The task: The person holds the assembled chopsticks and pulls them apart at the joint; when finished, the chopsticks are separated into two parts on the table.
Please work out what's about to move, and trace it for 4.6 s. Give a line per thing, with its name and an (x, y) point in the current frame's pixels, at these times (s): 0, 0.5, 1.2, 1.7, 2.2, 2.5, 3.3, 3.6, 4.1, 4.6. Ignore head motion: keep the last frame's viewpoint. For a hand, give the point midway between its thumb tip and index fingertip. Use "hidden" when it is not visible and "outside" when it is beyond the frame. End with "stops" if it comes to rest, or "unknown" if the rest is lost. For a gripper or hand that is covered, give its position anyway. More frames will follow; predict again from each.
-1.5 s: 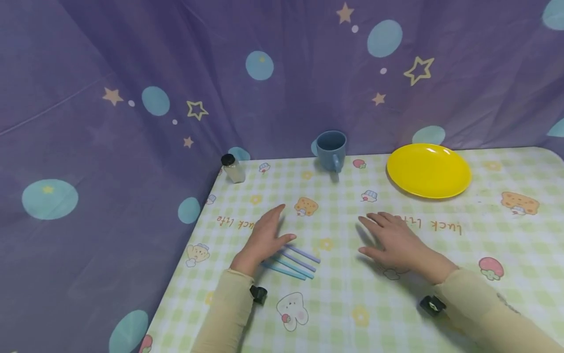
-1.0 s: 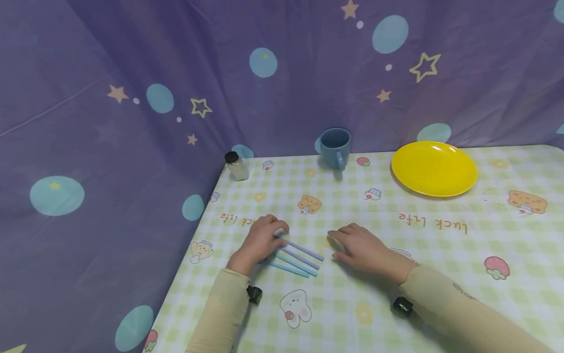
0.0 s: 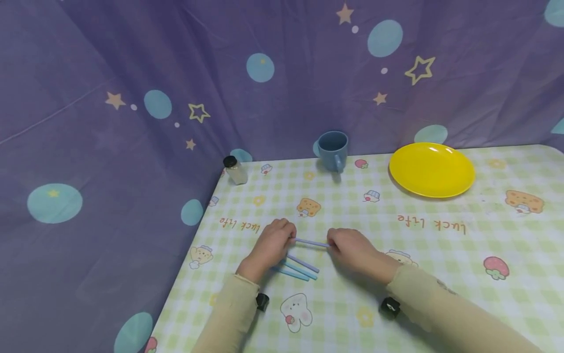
purple chopstick tip half: (293, 239) (318, 241) (350, 243) (355, 241) (347, 231) (350, 219) (365, 214) stops
purple chopstick handle half: (321, 244) (348, 240) (380, 245) (386, 243) (397, 236) (390, 241) (375, 257) stops
left hand: (288, 240) (312, 242) (355, 244) (360, 242) (347, 230) (347, 216) (356, 214) (351, 214) (318, 229) (285, 251)
right hand: (324, 248) (349, 240) (365, 245) (368, 243) (382, 238) (381, 243) (374, 259) (370, 254) (336, 255) (313, 267)

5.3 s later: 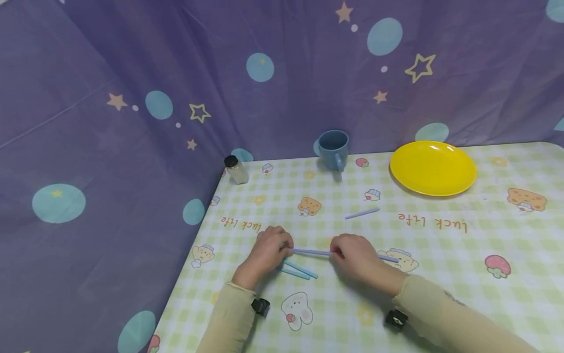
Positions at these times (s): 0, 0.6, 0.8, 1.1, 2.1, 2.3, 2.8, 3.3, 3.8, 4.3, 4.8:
purple chopstick tip half: (293, 251) (326, 244) (333, 245) (346, 244) (352, 242) (352, 241) (353, 241) (354, 239) (353, 239) (342, 230) (350, 216)
purple chopstick handle half: (323, 253) (357, 244) (363, 244) (369, 245) (377, 243) (377, 241) (376, 241) (375, 239) (374, 239) (393, 232) (378, 241)
left hand: (286, 250) (314, 244) (323, 245) (343, 245) (355, 242) (355, 242) (355, 241) (356, 241) (355, 242) (340, 231) (344, 217)
right hand: (327, 255) (360, 245) (364, 246) (360, 246) (362, 242) (362, 242) (363, 240) (363, 240) (365, 240) (384, 234) (375, 245)

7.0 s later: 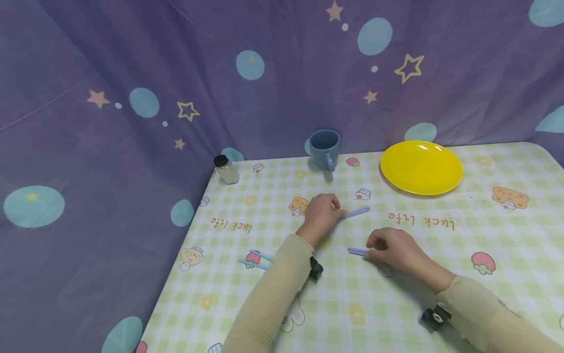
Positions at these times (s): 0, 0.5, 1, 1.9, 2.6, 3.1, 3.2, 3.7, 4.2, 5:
light blue chopstick tip half: (264, 256) (264, 256) (264, 256) (277, 260) (310, 250) (327, 249) (330, 249) (336, 248) (334, 235) (350, 217)
light blue chopstick handle half: hidden (296, 271) (296, 271) (303, 265) (336, 249) (356, 247) (358, 247) (363, 248) (377, 239) (367, 244)
left hand: (336, 211) (299, 228) (272, 253) (267, 258) (302, 250) (333, 248) (336, 247) (342, 248) (332, 233) (340, 220)
right hand: (360, 252) (332, 256) (304, 273) (308, 267) (339, 249) (341, 251) (343, 250) (349, 248) (365, 242) (364, 246)

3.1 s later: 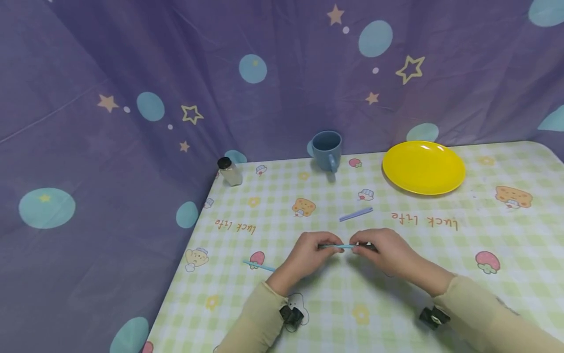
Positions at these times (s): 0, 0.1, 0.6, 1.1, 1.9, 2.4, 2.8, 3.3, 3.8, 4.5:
light blue chopstick tip half: (330, 246) (333, 246) (339, 246) (337, 233) (352, 217) stops
light blue chopstick handle half: (359, 246) (361, 245) (366, 246) (380, 237) (370, 243) (365, 246) stops
left hand: (336, 248) (339, 247) (345, 248) (335, 233) (343, 220) (348, 220) (347, 219) (346, 217) (325, 225) (280, 254)
right hand: (344, 251) (346, 249) (352, 248) (368, 242) (367, 246) (362, 247) (363, 248) (362, 248) (347, 246) (305, 270)

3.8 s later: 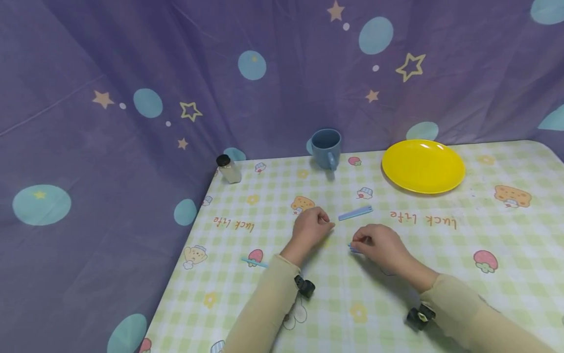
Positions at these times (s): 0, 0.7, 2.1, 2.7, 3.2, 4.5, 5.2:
light blue chopstick tip half: (256, 263) hidden (304, 249) (332, 243) (338, 242) (332, 224) (349, 216)
light blue chopstick handle half: (278, 270) (278, 270) (328, 246) (357, 241) (364, 241) (378, 233) (360, 241)
left hand: (324, 223) (279, 253) (298, 252) (337, 245) (343, 243) (328, 224) (344, 216)
right hand: (346, 245) (303, 269) (329, 245) (344, 244) (349, 242) (371, 234) (360, 243)

